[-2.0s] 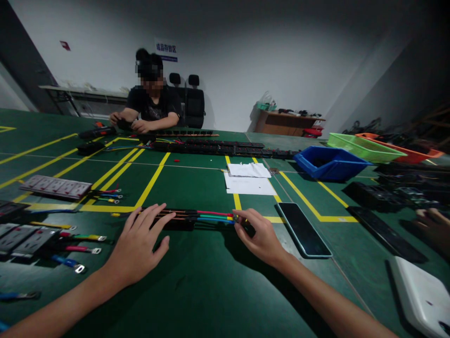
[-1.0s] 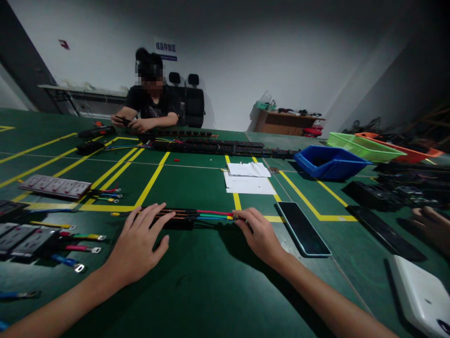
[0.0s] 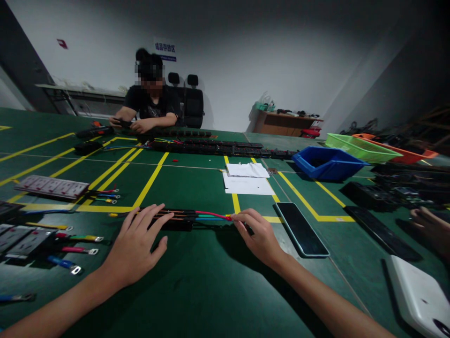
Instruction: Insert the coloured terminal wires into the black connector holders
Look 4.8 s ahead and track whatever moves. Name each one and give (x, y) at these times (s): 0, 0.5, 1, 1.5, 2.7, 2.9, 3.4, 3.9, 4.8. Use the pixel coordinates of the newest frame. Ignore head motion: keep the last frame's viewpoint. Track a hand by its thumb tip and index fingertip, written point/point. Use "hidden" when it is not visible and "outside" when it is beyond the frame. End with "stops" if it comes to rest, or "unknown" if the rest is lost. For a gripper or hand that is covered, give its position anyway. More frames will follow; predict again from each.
right hand: (237, 222)/(231, 220) (236, 222)/(229, 212) (237, 222)/(229, 214) (236, 221)/(233, 217) (237, 222)/(240, 221) (237, 224)/(235, 223) (236, 223)/(232, 218) (239, 222)/(236, 224) (238, 221)/(232, 214)

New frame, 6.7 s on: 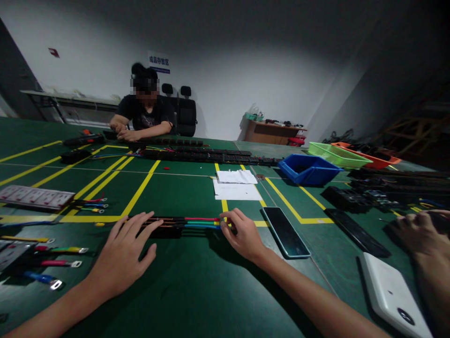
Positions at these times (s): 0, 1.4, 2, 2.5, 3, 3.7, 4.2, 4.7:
right hand: (224, 223)/(220, 220) (223, 228)/(220, 228) (228, 222)/(225, 220) (220, 228)/(215, 217) (224, 227)/(223, 229) (224, 227)/(221, 229) (226, 227)/(224, 229) (224, 224)/(220, 225)

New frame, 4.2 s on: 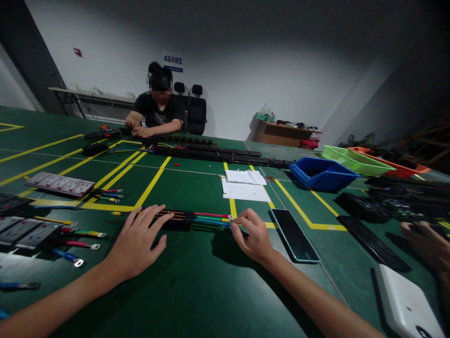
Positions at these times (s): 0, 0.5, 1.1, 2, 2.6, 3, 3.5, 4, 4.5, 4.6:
right hand: (233, 224)/(231, 227) (232, 221)/(228, 222) (231, 226)/(233, 236) (234, 222)/(230, 220) (234, 226)/(233, 234) (233, 226)/(229, 226) (234, 222)/(231, 220) (233, 226)/(232, 231) (235, 223)/(231, 219) (234, 222)/(230, 220)

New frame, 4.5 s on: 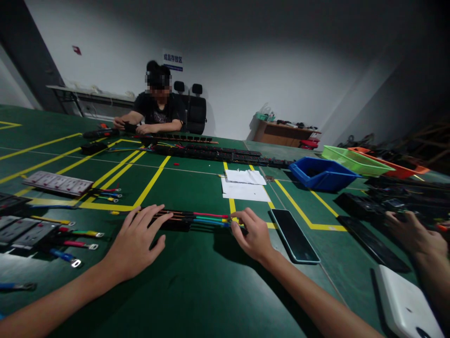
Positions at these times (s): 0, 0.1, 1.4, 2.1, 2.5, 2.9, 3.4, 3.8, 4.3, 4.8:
right hand: (234, 223)/(230, 219) (234, 222)/(230, 220) (236, 222)/(231, 217) (235, 225)/(232, 231) (234, 224)/(230, 225) (234, 222)/(230, 220) (236, 224)/(232, 225) (236, 225)/(231, 223) (234, 222)/(230, 221) (235, 225)/(232, 227)

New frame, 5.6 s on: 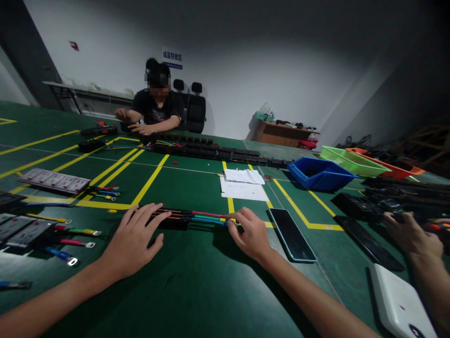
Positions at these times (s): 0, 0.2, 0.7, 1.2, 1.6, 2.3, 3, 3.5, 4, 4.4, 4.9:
right hand: (231, 221)/(227, 220) (231, 220)/(227, 218) (231, 226)/(228, 228) (229, 225)/(226, 227) (231, 220)/(227, 219) (231, 226)/(229, 230) (233, 221)/(227, 217) (232, 227)/(228, 233) (233, 223)/(227, 220) (232, 222)/(227, 222) (230, 227)/(230, 234)

